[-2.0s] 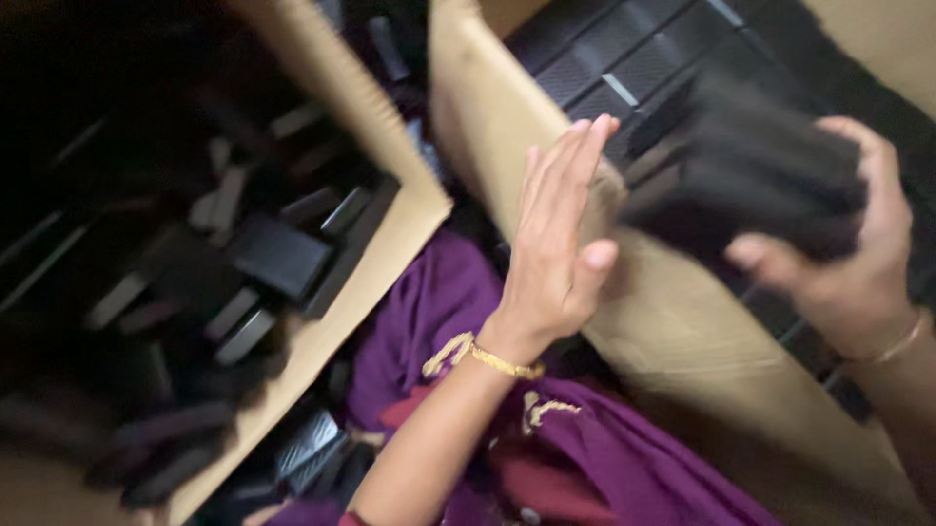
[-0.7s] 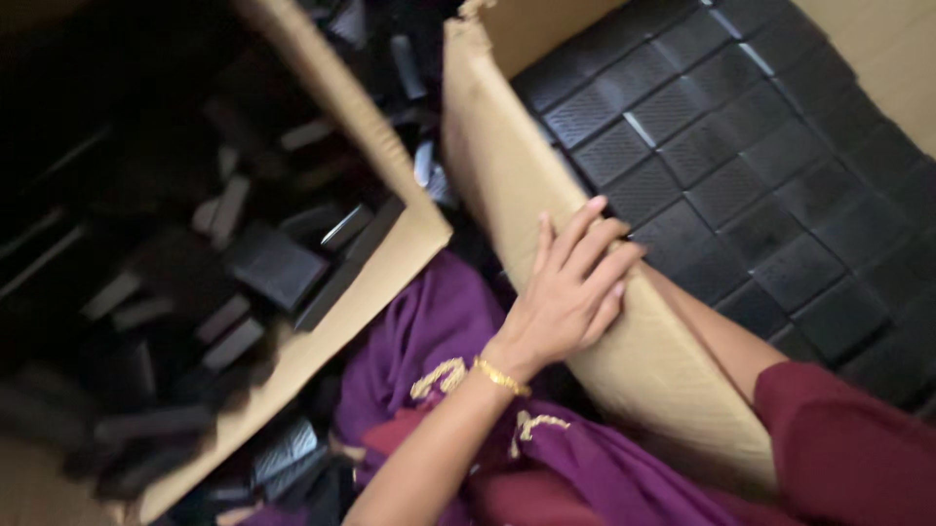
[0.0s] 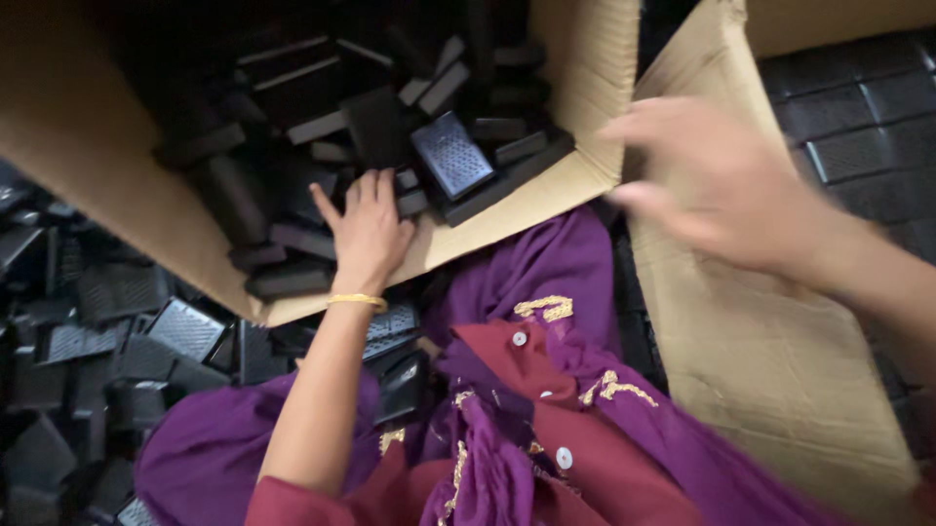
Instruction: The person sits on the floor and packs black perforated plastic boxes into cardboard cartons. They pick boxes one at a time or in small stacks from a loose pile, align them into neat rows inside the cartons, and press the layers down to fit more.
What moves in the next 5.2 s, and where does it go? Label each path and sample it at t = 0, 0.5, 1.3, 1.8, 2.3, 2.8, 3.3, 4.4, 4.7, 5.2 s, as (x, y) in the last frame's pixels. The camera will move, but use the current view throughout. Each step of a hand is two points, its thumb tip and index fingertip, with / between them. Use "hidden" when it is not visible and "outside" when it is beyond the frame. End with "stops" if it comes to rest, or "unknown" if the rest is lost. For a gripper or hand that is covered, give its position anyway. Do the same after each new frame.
stack of five black perforated boxes: hidden (335, 207) (319, 254) (231, 288) (236, 296) (562, 283) (561, 304) (560, 312) (563, 310) (601, 297)
left hand: (412, 228)/(386, 170) (324, 234)/(262, 192) (273, 281)/(274, 260) (181, 332)/(210, 286) (201, 328)/(175, 312) (511, 277)/(479, 224) (511, 297)/(513, 222) (508, 283)/(523, 240) (502, 286)/(522, 243) (519, 255)/(552, 221)
right hand: (642, 204)/(630, 138) (470, 209)/(454, 158) (393, 186)/(364, 127) (346, 184)/(372, 179) (403, 182)/(419, 129) (602, 315)/(582, 229) (557, 369)/(628, 257) (560, 374)/(591, 284) (563, 374)/(589, 285) (597, 374)/(633, 278)

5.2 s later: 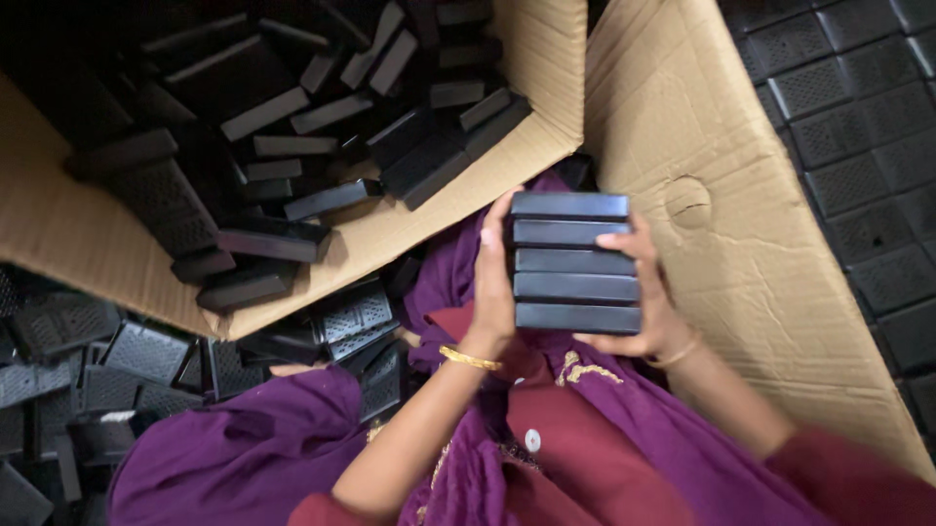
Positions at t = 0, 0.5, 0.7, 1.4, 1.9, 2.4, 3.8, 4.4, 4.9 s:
stack of five black perforated boxes: (575, 263) outside (783, 304) (708, 261) (680, 233) (665, 229) (675, 229) stops
left hand: (487, 230)/(518, 191) (765, 220)/(800, 155) (677, 240)/(743, 209) (659, 246)/(713, 222) (660, 243)/(713, 220) (664, 246)/(717, 218) (685, 236)/(731, 214) stops
right hand: (579, 340)/(605, 240) outside (826, 323)/(739, 310) (726, 270)/(698, 255) (696, 242)/(674, 233) (674, 240)/(673, 231) (682, 248)/(688, 242) (673, 245)/(645, 251) (677, 232)/(645, 240)

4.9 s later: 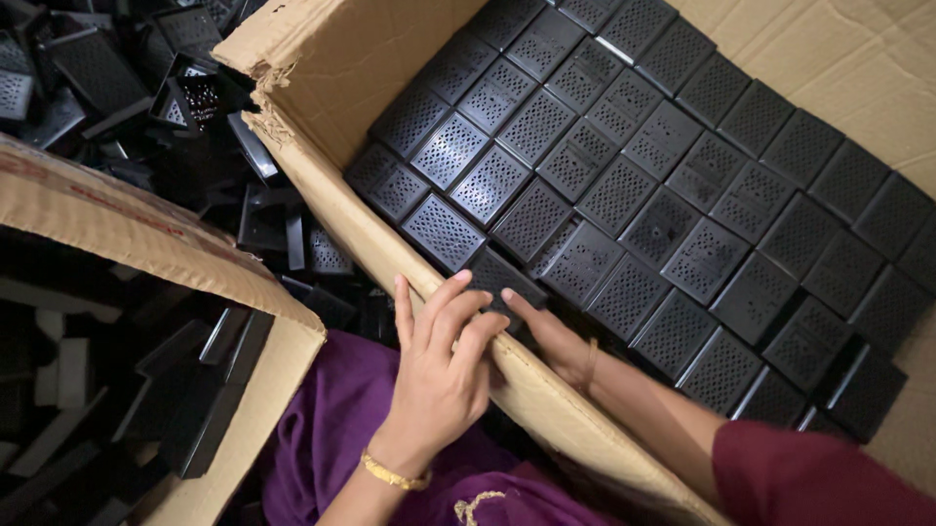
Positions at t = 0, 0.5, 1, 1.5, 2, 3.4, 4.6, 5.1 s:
stack of five black perforated boxes: (505, 283) (504, 282) (493, 284) (501, 286) (509, 293) (511, 295) (495, 281) (488, 273)
right hand: (509, 295)/(490, 309) (493, 313)/(474, 334) (512, 286)/(481, 298) (506, 295)/(485, 295) (519, 321)/(499, 316) (515, 301)/(493, 295) (516, 297)/(509, 337) (465, 295)/(443, 246)

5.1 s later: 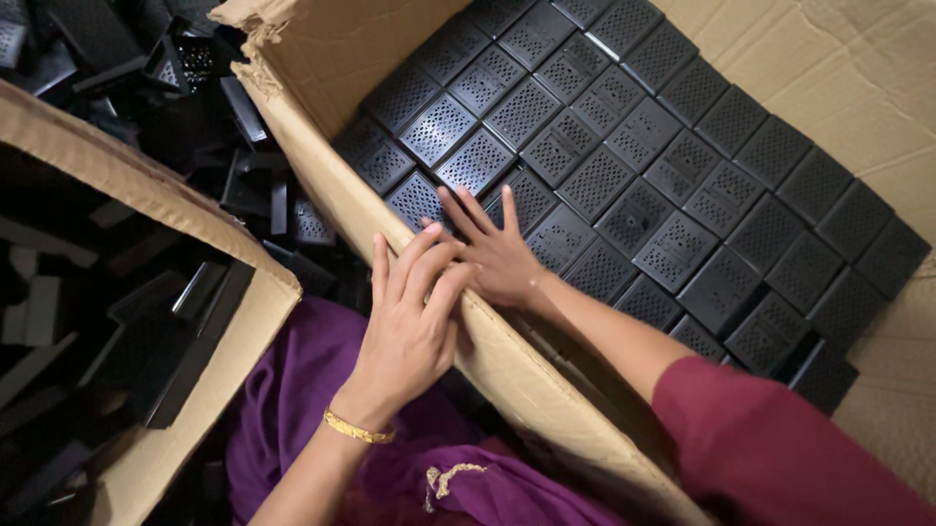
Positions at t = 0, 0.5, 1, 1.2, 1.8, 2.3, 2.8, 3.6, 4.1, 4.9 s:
stack of four black perforated boxes: hidden hidden hidden hidden outside outside (24, 435) outside (45, 441) (345, 381)
black perforated plastic box: hidden hidden hidden hidden (77, 440) (130, 439) (204, 505) stops
left hand: (445, 312)/(472, 267) (417, 328)/(453, 261) (166, 461)/(114, 426) (116, 487)/(24, 479) outside outside outside outside (55, 472)/outside (383, 433)/(253, 360)
right hand: (446, 272)/(428, 221) (447, 253)/(426, 206) (469, 139)/(444, 85) (325, 204)/(272, 179) (217, 346)/(158, 323) (188, 340)/(110, 323) (85, 307)/(84, 290) (187, 311)/(97, 279) (139, 347)/(121, 316) (385, 431)/(358, 308)

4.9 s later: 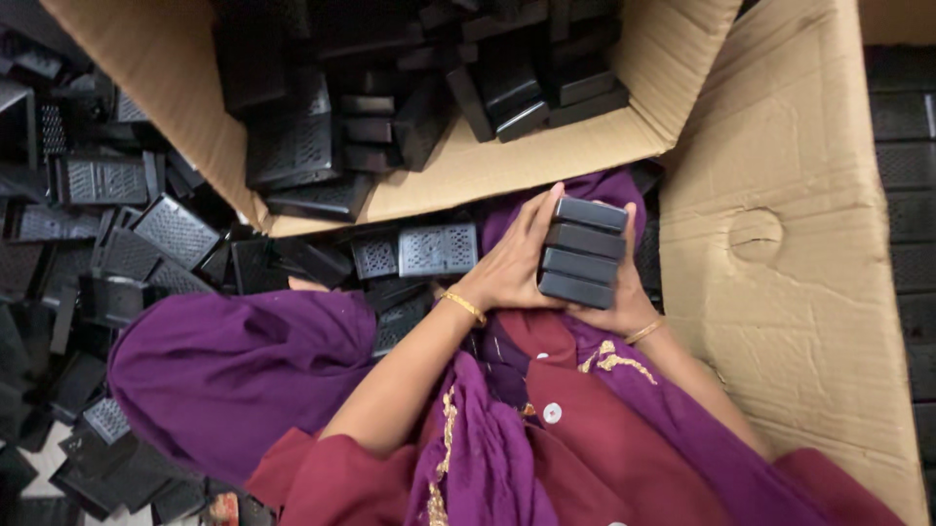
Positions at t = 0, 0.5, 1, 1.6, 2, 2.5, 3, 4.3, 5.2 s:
stack of four black perforated boxes: (584, 251) (594, 267) outside (715, 377) (694, 339) hidden hidden hidden hidden
stack of four black perforated boxes: hidden hidden hidden hidden hidden hidden hidden (378, 127) (564, 198)
left hand: (575, 308)/(561, 182) (575, 306)/(596, 209) (799, 359)/(891, 261) (740, 314)/(803, 307) (745, 317)/(808, 310) (766, 311)/(868, 303) (401, 149)/(404, 109) (343, 184)/(348, 120) (513, 163)/(517, 103)
right hand: (558, 310)/(638, 209) (595, 328)/(610, 204) outside (725, 396)/(686, 394) (709, 354)/(662, 351) (704, 343)/(662, 342) (875, 324)/(862, 308) (447, 152)/(380, 84) (556, 243)/(589, 108)

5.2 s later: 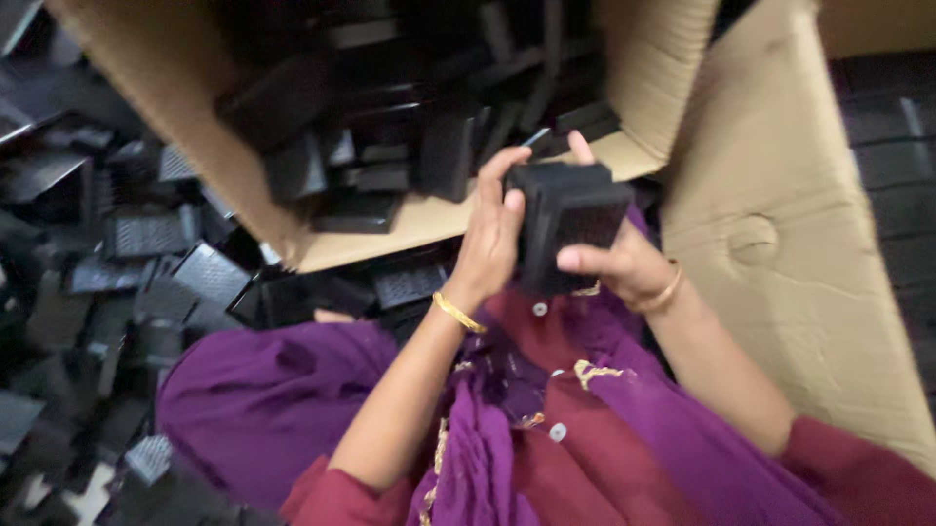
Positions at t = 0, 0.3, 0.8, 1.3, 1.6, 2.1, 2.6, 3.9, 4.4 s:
stack of four black perforated boxes: (566, 224) (609, 272) (600, 269) (597, 276) (627, 283) (919, 469) (737, 475) hidden hidden
left hand: (518, 196)/(517, 144) (596, 336)/(570, 197) (585, 318)/(575, 217) (587, 322)/(578, 218) (612, 334)/(623, 215) (817, 370)/(858, 336) (773, 366)/(806, 347) (485, 185)/(483, 128) (490, 134)/(492, 89)
right hand: (562, 265)/(581, 143) (579, 321)/(661, 211) (586, 329)/(652, 209) (596, 330)/(592, 217) (624, 335)/(659, 220) outside/(924, 458) (766, 494)/(726, 493) unknown

